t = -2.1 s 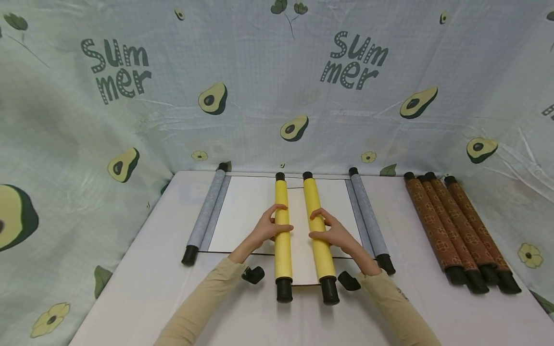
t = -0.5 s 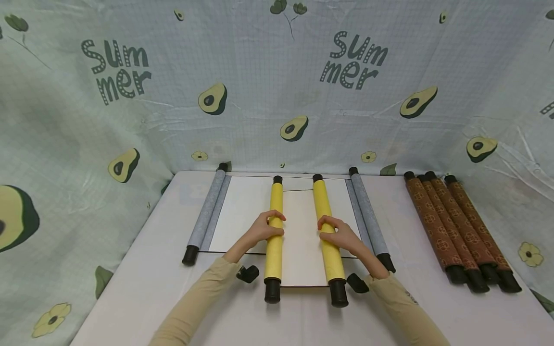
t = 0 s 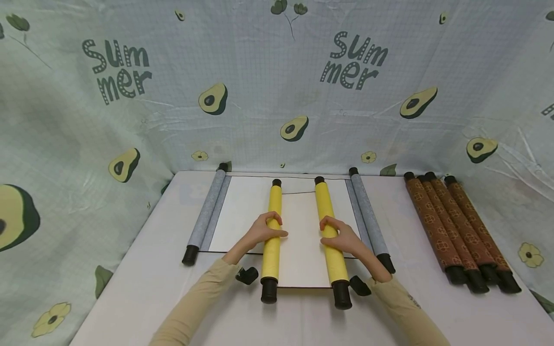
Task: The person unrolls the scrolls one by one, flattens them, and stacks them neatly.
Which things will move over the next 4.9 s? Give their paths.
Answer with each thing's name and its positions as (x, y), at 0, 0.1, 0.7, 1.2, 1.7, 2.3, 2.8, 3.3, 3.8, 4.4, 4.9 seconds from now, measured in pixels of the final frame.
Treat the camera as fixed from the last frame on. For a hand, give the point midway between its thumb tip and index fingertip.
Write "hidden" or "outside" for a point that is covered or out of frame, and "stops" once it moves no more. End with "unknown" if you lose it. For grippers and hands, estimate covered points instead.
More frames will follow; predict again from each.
left hand: (281, 229) (280, 230) (275, 229) (274, 228) (273, 228) (269, 229) (265, 228) (262, 228) (263, 229) (258, 227) (258, 233)
right hand: (318, 236) (318, 235) (322, 239) (325, 236) (328, 236) (330, 236) (333, 236) (335, 237) (336, 238) (344, 235) (344, 243)

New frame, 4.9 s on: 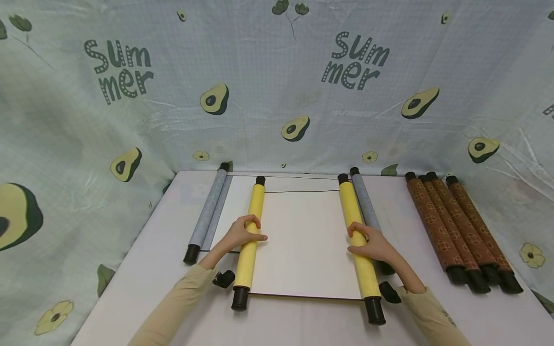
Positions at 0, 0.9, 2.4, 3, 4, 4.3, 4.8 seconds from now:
left hand: (259, 233) (254, 234) (249, 234) (246, 234) (241, 232) (240, 231) (236, 228)
right hand: (345, 243) (351, 246) (360, 242) (361, 242) (367, 241) (370, 238) (373, 236)

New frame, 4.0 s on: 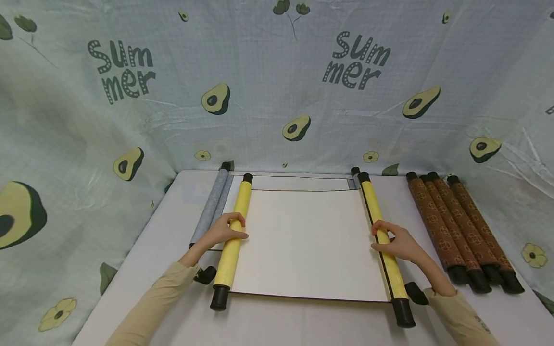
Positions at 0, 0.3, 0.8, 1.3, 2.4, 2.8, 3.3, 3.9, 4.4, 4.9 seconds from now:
left hand: (242, 231) (241, 230) (238, 227) (238, 230) (234, 229) (232, 227) (230, 224) (227, 225) (225, 223) (222, 221)
right hand: (368, 240) (370, 237) (374, 235) (374, 238) (379, 235) (380, 234) (383, 234) (385, 233) (387, 234) (391, 233)

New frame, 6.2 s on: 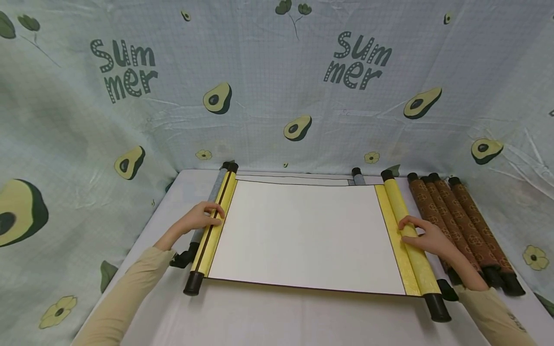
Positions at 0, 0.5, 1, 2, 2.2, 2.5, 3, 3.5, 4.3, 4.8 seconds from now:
yellow scroll: (306, 233) (306, 232) (307, 232) (309, 230) (309, 230) (310, 230) (310, 226) (308, 220) (309, 215) (308, 211)
left hand: (220, 220) (217, 219) (218, 222) (216, 221) (216, 221) (217, 222) (218, 214) (218, 207) (223, 199) (222, 195)
right hand: (396, 233) (398, 233) (396, 238) (399, 236) (401, 235) (401, 235) (399, 230) (395, 223) (389, 216) (387, 210)

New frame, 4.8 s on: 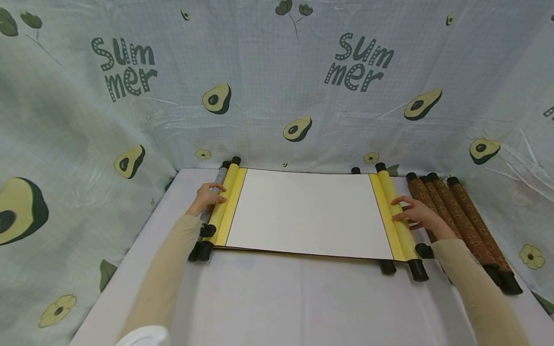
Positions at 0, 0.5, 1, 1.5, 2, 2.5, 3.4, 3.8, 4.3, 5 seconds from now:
left hand: (222, 195) (219, 195) (219, 194) (220, 197) (226, 201) (222, 225) (221, 227) (221, 229) (229, 230) (255, 242)
right hand: (387, 211) (385, 210) (383, 207) (381, 213) (382, 217) (388, 231) (392, 237) (402, 242) (416, 246) (426, 243)

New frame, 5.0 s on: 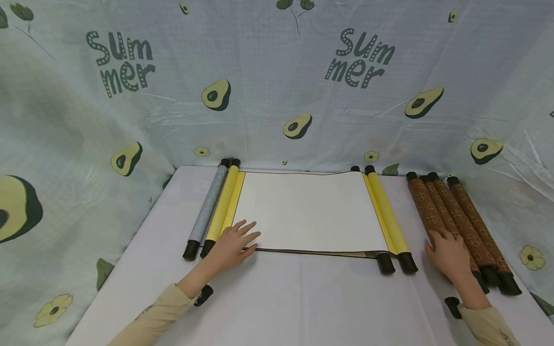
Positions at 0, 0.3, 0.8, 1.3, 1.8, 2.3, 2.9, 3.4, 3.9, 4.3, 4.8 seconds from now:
brown patterned scroll: (443, 227) (443, 227) (444, 227) (443, 227) (440, 228) (438, 231) (421, 219) (389, 212) (363, 210) (341, 215) (315, 221)
left hand: (255, 240) (262, 252) (270, 267) stops
right hand: (426, 240) (431, 242) (434, 242) (431, 241) (427, 243) (426, 243) (414, 239) (389, 235) (366, 237) (345, 240) (322, 246)

